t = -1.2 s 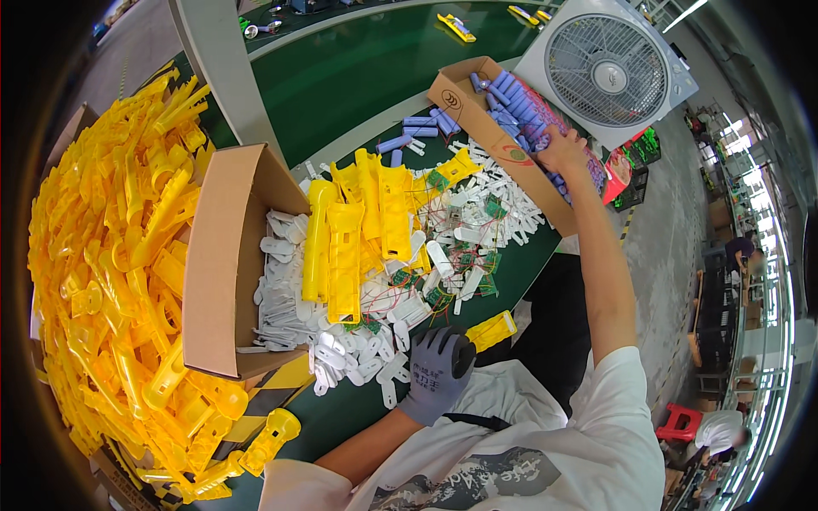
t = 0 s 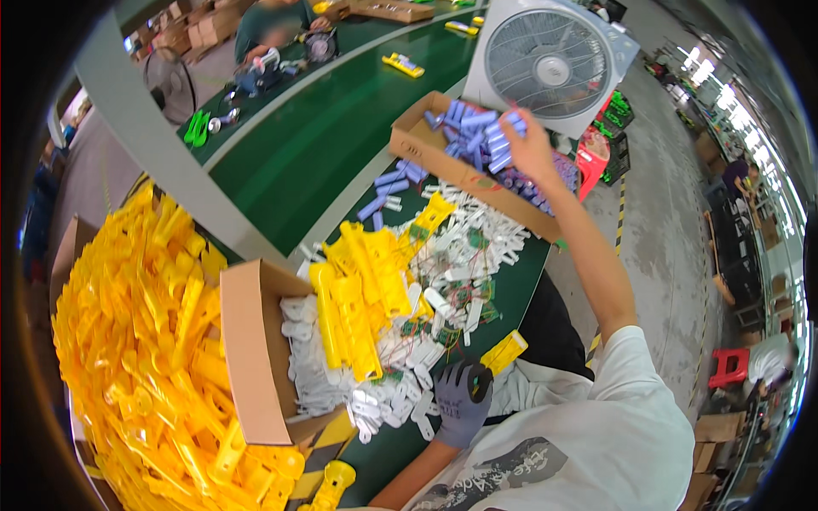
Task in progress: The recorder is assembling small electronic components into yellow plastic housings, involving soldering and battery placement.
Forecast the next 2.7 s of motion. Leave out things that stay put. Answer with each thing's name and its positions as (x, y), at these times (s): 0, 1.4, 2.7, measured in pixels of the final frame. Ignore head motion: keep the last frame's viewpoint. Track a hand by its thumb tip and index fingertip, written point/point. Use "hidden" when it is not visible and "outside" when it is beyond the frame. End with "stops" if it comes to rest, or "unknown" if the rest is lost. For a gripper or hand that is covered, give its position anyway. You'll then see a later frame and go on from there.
bunch of purple batteries: (504, 138) (474, 237) (474, 237)
small bunch of purple batteries: (394, 185) (382, 193) (408, 168)
right hand: (497, 123)/(504, 117) (396, 187)/(388, 172) (428, 182)/(424, 173)

